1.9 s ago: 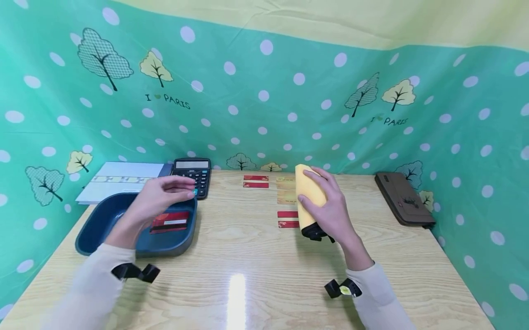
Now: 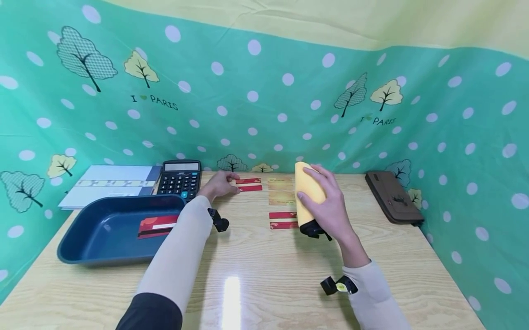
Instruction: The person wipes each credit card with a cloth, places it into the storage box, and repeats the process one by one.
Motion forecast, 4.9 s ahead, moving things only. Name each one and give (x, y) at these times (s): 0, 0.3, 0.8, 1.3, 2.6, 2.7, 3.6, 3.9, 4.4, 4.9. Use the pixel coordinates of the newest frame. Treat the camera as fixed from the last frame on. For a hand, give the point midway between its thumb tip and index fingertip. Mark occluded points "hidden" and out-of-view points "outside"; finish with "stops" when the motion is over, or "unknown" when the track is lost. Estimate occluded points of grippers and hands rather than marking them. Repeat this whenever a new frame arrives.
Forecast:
red credit card: (249, 184) (249, 184) (250, 183) (250, 169) (249, 189) (250, 190) (251, 193) (250, 194) (245, 195) (244, 195)
yellow and black cleaning cloth: (310, 199) (310, 199) (309, 200) (307, 199) (289, 208) (287, 209) (281, 213) (277, 215) (271, 219) (269, 220)
left hand: (236, 185) (235, 185) (237, 181) (235, 168) (234, 188) (234, 189) (241, 191) (243, 193) stops
right hand: (298, 182) (298, 181) (297, 182) (295, 182) (276, 194) (275, 194) (267, 199) (262, 203) (256, 207) (254, 209)

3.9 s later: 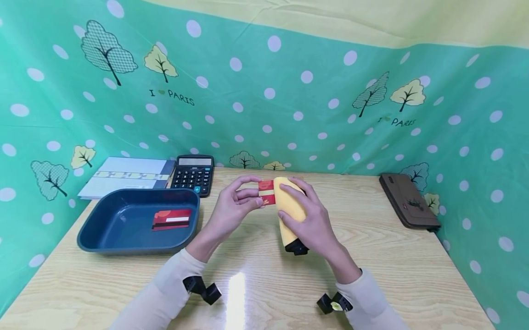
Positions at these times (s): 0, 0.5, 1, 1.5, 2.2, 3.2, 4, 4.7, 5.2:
yellow and black cleaning cloth: (292, 214) (286, 218) (283, 219) (288, 216) (304, 208) (309, 205) stops
left hand: (258, 191) (260, 192) (261, 194) (260, 194) (251, 190) (248, 186) (248, 186) (245, 186) (243, 184)
right hand: (277, 201) (271, 205) (269, 208) (274, 202) (291, 191) (298, 189) stops

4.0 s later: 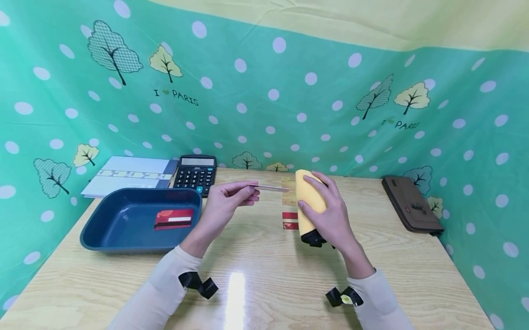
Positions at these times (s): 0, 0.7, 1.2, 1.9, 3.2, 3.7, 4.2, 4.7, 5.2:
red credit card: (270, 188) (268, 190) (266, 188) (270, 190) (270, 195) (268, 197) (265, 196) (270, 199) (277, 195)
yellow and black cleaning cloth: (311, 207) (311, 206) (311, 206) (306, 210) (293, 216) (289, 220) (284, 223) (291, 218) (304, 210)
left hand: (251, 187) (248, 186) (246, 184) (250, 187) (258, 191) (262, 194) (263, 196) (264, 196) (260, 192)
right hand: (299, 191) (299, 191) (299, 191) (294, 194) (280, 203) (274, 207) (269, 210) (276, 204) (291, 194)

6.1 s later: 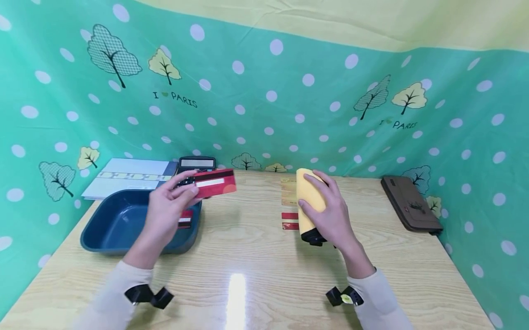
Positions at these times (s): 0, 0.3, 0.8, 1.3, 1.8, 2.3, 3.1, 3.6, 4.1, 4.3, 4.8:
red credit card: (215, 183) (187, 191) (174, 205) (175, 212) (174, 214) (177, 222) stops
yellow and black cleaning cloth: (312, 205) (312, 205) (313, 205) (314, 205) (314, 205) (319, 203) (338, 197) (341, 197) stops
left hand: (192, 179) (162, 185) (153, 196) (156, 200) (157, 204) (163, 197) (255, 203) (281, 217) (284, 222) stops
right hand: (300, 190) (300, 189) (301, 189) (302, 188) (303, 188) (308, 186) (330, 179) (335, 178) stops

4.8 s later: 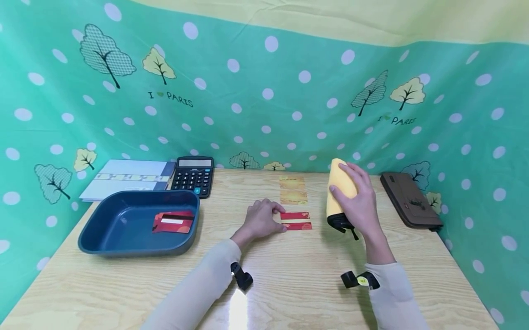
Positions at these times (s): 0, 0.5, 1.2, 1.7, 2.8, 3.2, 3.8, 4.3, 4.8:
red credit card: (296, 221) (297, 223) (280, 201) (267, 193) (268, 191) (267, 194) (263, 196) stops
yellow and black cleaning cloth: (341, 194) (341, 196) (337, 195) (323, 200) (298, 211) (293, 214) (286, 218) (284, 221) (287, 217)
left hand: (283, 224) (285, 222) (266, 200) (253, 190) (254, 189) (257, 191) stops
right hand: (335, 176) (335, 176) (330, 177) (312, 183) (285, 197) (279, 201) (271, 206) (268, 209) (272, 205)

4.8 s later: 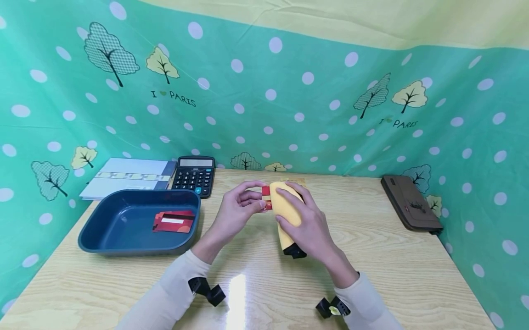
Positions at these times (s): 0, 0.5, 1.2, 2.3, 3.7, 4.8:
red credit card: (267, 197) (272, 197) (270, 189) (268, 187) (266, 186) (269, 192)
yellow and black cleaning cloth: (288, 218) (297, 213) (306, 210) (308, 209) (305, 209) (295, 214)
left hand: (262, 195) (260, 193) (249, 184) (249, 186) (246, 184) (256, 189)
right hand: (273, 205) (282, 199) (294, 194) (296, 193) (293, 193) (281, 200)

